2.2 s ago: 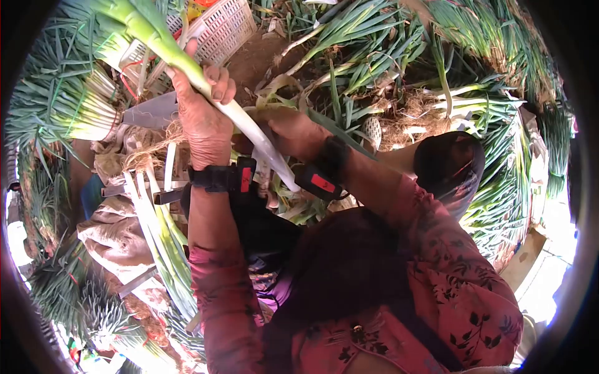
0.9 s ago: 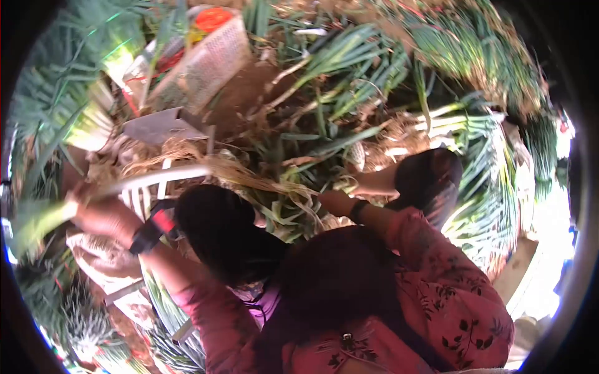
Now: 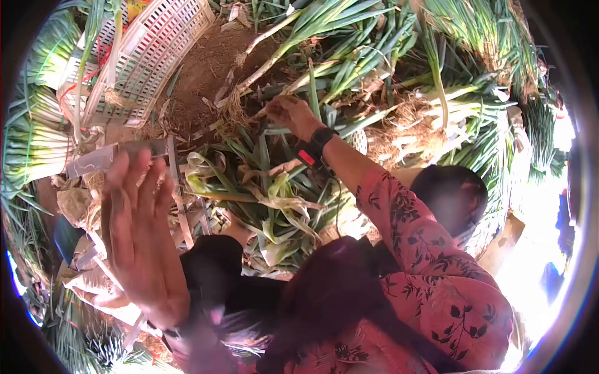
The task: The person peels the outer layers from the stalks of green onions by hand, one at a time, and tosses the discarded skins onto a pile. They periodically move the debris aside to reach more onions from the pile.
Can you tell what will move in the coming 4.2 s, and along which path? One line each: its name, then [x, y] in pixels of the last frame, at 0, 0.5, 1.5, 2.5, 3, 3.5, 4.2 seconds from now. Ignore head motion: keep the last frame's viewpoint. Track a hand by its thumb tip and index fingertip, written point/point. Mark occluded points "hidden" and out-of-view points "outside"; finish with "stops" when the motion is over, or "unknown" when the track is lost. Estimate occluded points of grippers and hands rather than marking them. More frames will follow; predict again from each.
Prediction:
large broad-leaved green onion: [285, 47] [281, 49] [163, 229] [99, 290] [130, 274] [117, 263] [207, 153]
left hand: [101, 203]/[120, 156] [121, 171]/[141, 155] [135, 222]/[165, 182] [62, 292]/[66, 224] [71, 262]/[92, 176] [64, 278]/[82, 168] [201, 192]/[202, 140]
right hand: [278, 97]/[273, 101] [263, 62]/[269, 65] [265, 257]/[267, 254] [274, 232]/[263, 214] [250, 244]/[245, 238] [301, 264]/[296, 262] [265, 203]/[270, 193]

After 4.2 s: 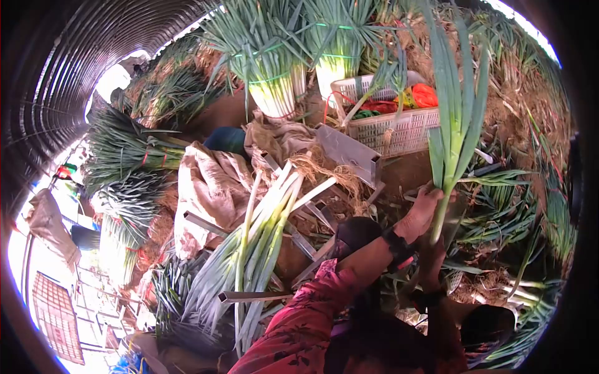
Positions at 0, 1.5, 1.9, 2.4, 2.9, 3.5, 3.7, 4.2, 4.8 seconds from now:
large broad-leaved green onion: [446, 187] [429, 173] [429, 172] [429, 174] [425, 174] [424, 172] [409, 162] [424, 174] [424, 179]
left hand: [442, 192]/[448, 182] [426, 156]/[436, 162] [425, 158]/[433, 152] [430, 161]/[434, 149] [428, 162]/[429, 148] [427, 162]/[428, 147] [410, 150]/[408, 134] [431, 167]/[428, 152] [434, 176]/[431, 170]
right hand: [425, 237]/[428, 237] [437, 222]/[426, 223] [436, 238]/[443, 224] [461, 210]/[461, 210] [435, 219]/[445, 216] [451, 209]/[455, 210] [435, 240]/[436, 239] [396, 300]/[399, 296] [411, 258]/[415, 250]

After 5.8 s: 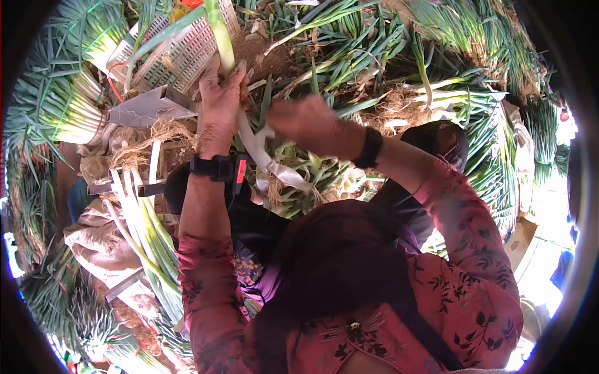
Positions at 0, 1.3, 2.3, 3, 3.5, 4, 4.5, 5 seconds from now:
large broad-leaved green onion: [227, 67] [145, 81] [124, 102] [172, 69] [95, 206] [137, 223] stops
thick green onion: hidden hidden hidden hidden hidden [323, 82] [319, 71] [291, 93]
left hand: [243, 63]/[238, 60] [133, 61]/[137, 70] [87, 108]/[101, 97] [99, 98]/[120, 82] [77, 208]/[78, 195] [76, 176]/[84, 161] [209, 57]/[219, 60] [203, 67]/[212, 65]
right hand: [285, 133]/[283, 126] [320, 212]/[321, 203] [337, 199]/[331, 192] [259, 181]/[252, 175] [269, 163]/[264, 153] [278, 134]/[280, 134] [299, 78]/[302, 78] [275, 114]/[273, 118]

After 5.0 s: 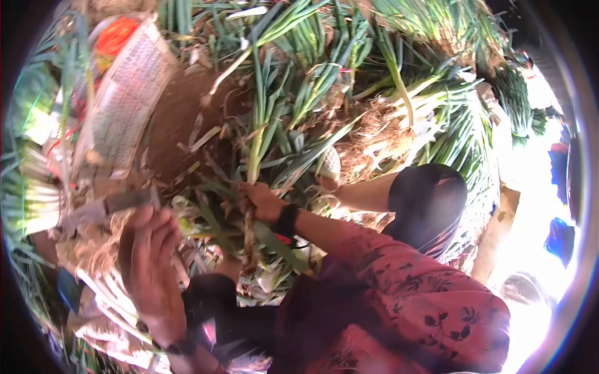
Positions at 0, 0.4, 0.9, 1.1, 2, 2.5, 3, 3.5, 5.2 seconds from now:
thick green onion: [255, 159] [243, 226] [164, 292] [158, 295] outside [147, 353] [131, 365] [140, 301] [112, 282]
left hand: [136, 233]/[144, 209] [179, 233]/[173, 202] [237, 247]/[225, 230] [107, 330]/[104, 288] [77, 326]/[75, 300] [137, 323]/[111, 275] [178, 324]/[135, 318] [172, 260]/[163, 263] [193, 339]/[168, 274]
right hand: [240, 182]/[239, 188] [244, 249]/[250, 257] [249, 303]/[255, 303] [235, 262]/[237, 254] [300, 250]/[294, 242] [239, 317]/[245, 306] [241, 322]/[241, 315] [237, 293]/[240, 285] [252, 267]/[244, 257]

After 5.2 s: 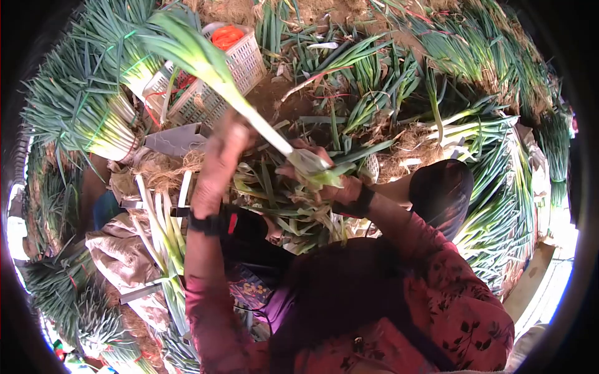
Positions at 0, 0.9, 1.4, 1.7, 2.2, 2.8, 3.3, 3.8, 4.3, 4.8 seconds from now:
thick green onion: [229, 93] [172, 123] [158, 132] [176, 117] [151, 143] [142, 49] [201, 58] stops
slender green onion: hidden [353, 123] [353, 123] [353, 123] [353, 123] [353, 123] [360, 119] [287, 108] [243, 123] [210, 134]
left hand: [246, 133]/[251, 113] [149, 118]/[167, 111] [150, 117]/[164, 106] [171, 99]/[191, 88] [137, 122]/[154, 107] [189, 91]/[190, 85] [200, 97]/[210, 102] [239, 99]/[244, 101] [223, 105]/[231, 106] [187, 116]/[192, 110]
right hand: [290, 157]/[287, 153] [370, 248]/[370, 242] [333, 210]/[331, 203] [280, 179]/[282, 167] [334, 192]/[333, 184] [198, 106]/[195, 99] [352, 120]/[353, 125] [288, 117]/[294, 110] [266, 151]/[268, 133] [311, 154]/[308, 156]

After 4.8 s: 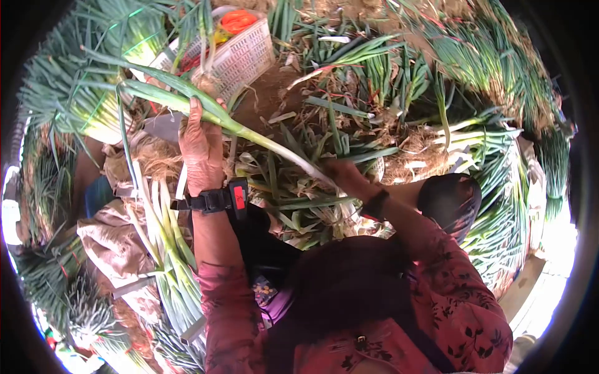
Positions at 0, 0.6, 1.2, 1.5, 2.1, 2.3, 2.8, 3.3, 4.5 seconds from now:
slender green onion: [223, 122] [239, 138] [227, 143] [241, 139] [221, 114] [229, 114] [196, 115] [212, 100] [353, 76]
left hand: [198, 100]/[203, 94] [198, 95]/[233, 79] [173, 103]/[214, 80] [188, 96]/[231, 75] [185, 101]/[202, 88] [200, 97]/[218, 82] [168, 97]/[179, 87] [203, 82]/[204, 75] [306, 108]/[306, 111]
right hand: [325, 151]/[321, 152] [262, 150]/[250, 148] [320, 191]/[316, 182] [276, 176]/[278, 162] [316, 127]/[316, 125] [311, 139]/[312, 137] [324, 183]/[322, 175] [282, 196]/[282, 199] [347, 119]/[337, 117]

